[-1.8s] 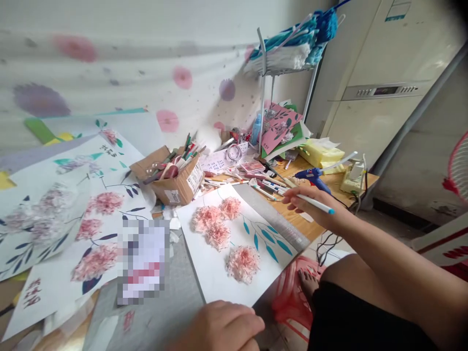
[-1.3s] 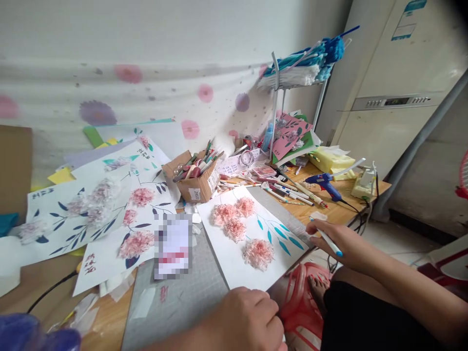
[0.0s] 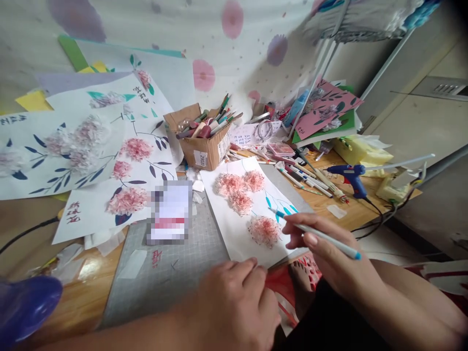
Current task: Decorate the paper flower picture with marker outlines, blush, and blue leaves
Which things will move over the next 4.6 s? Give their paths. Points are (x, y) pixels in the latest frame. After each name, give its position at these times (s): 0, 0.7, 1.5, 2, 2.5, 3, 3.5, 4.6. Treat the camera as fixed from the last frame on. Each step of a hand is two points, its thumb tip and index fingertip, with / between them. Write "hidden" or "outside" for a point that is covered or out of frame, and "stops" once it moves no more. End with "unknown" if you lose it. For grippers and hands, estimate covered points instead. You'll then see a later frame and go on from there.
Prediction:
white marker with blue ends: (318, 234) (279, 264) (287, 294) (321, 296) (287, 269) (292, 270) (326, 275) (280, 268)
left hand: (270, 307)/(263, 302) (240, 259)/(234, 266) (251, 259)/(247, 263) (257, 242)/(265, 238) (257, 222)/(253, 239) (255, 219)/(252, 236) (258, 224)/(262, 232) (257, 215)/(255, 232)
right hand: (307, 236)/(293, 223) (271, 279)/(261, 268) (276, 293)/(266, 290) (302, 290)/(290, 268) (276, 268)/(272, 260) (280, 264)/(277, 258) (315, 272)/(310, 260) (272, 266)/(266, 256)

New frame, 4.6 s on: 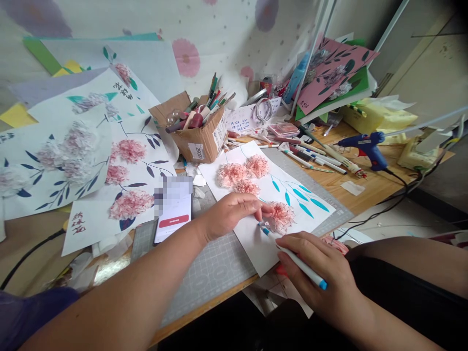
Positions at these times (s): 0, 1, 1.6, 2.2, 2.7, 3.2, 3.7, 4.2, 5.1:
white marker with blue ends: (294, 257) (381, 260) (350, 255) (326, 250) (308, 255) (306, 253) (306, 245) (305, 250) (305, 254)
left hand: (263, 203)/(262, 222) (261, 208)/(259, 224) (280, 210)/(274, 226) (269, 198)/(269, 218) (269, 198)/(269, 218) (268, 196)/(268, 217) stops
right hand: (285, 255)/(277, 246) (356, 264)/(348, 239) unknown

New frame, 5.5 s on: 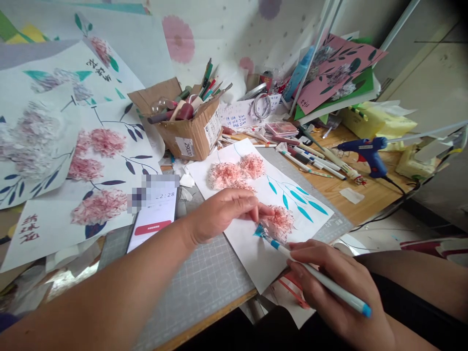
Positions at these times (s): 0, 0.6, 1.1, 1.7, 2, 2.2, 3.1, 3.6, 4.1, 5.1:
white marker with blue ends: (319, 276) (327, 276) (315, 262) (307, 264) (307, 258) (309, 259) (314, 270) (319, 274) (318, 269) (309, 284)
left hand: (259, 199)/(257, 223) (280, 224)/(277, 239) (272, 211)/(267, 233) (268, 206)/(266, 229) stops
right hand: (298, 269)/(294, 265) (310, 272)/(303, 266) (297, 259)/(291, 253) (292, 260)/(287, 252) (291, 256)/(286, 248) (292, 258)/(286, 250) (297, 268)/(290, 259) (300, 271)/(293, 262) (300, 265)/(294, 258) (298, 278)/(292, 267)

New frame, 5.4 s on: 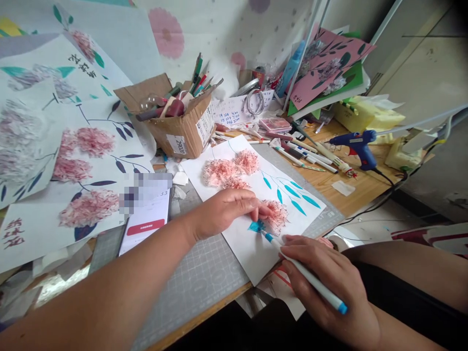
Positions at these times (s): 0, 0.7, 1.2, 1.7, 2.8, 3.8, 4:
white marker with blue ends: (304, 272) (304, 265) (293, 271) (320, 272) (324, 277) (322, 273) (310, 274)
right hand: (293, 264)/(287, 254) (291, 257)/(285, 249) (281, 266)/(272, 258) (303, 262)/(296, 256) (307, 267)/(300, 262) (302, 265)/(295, 259) (299, 267)/(291, 259)

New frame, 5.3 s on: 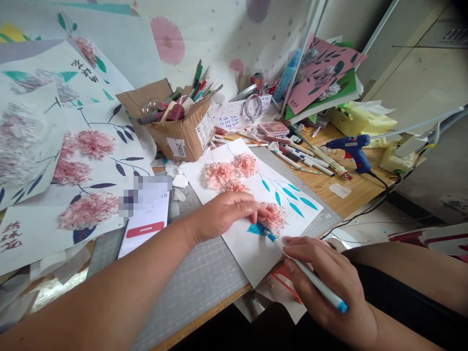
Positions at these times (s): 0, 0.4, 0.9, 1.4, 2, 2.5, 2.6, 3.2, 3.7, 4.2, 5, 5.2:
white marker with blue ends: (306, 271) (315, 272) (317, 278) (322, 277) (332, 276) outside (420, 214) (321, 187) (312, 194) (339, 163) (322, 199) (316, 202)
left hand: (261, 206)/(257, 226) (261, 206)/(257, 226) (261, 206)/(257, 226) (261, 206)/(257, 227) (258, 204)/(255, 226) (262, 245)/(259, 249) (257, 245)/(249, 252) (262, 259)/(259, 261) (217, 213)/(223, 217) (298, 244)/(289, 238) (275, 231)/(277, 224) (275, 230)/(276, 225)
right hand: (293, 266)/(284, 259) (301, 264)/(294, 258) (300, 269)/(293, 261) (306, 265)/(299, 261) (321, 270)/(312, 266) (416, 232)/(407, 217) (384, 213)/(370, 194) (312, 195)/(299, 193) (302, 208)/(289, 207) (330, 159)/(318, 165) (305, 208)/(313, 209) (297, 212)/(305, 212)

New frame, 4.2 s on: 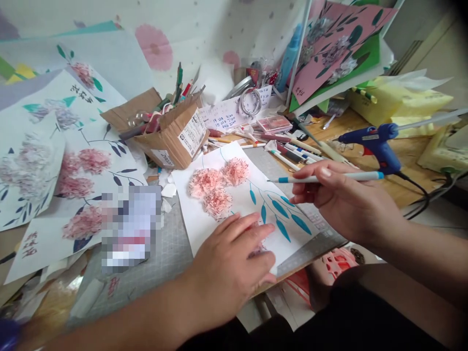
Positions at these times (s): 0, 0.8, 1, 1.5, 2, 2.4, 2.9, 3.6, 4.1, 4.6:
white marker with blue ends: (329, 177) (308, 222) (303, 225) (318, 203) (313, 211) (301, 217) (315, 214) (296, 236) (312, 217) (302, 215)
left hand: (277, 275)/(271, 264) (253, 255)/(258, 246) (253, 254)/(257, 246) (270, 272)/(273, 259) (261, 251)/(268, 251) (256, 250)/(263, 250) (257, 249)/(265, 249) (258, 249)/(262, 254) (258, 256)/(269, 255) (255, 255)/(265, 253)
right hand: (317, 172)/(304, 179) (286, 232)/(296, 234) (278, 235)/(288, 236) (296, 208)/(305, 211) (289, 218)/(297, 219) (279, 225)/(286, 227) (291, 223)/(303, 226) (277, 248)/(286, 250) (292, 228)/(302, 230) (280, 224)/(289, 225)

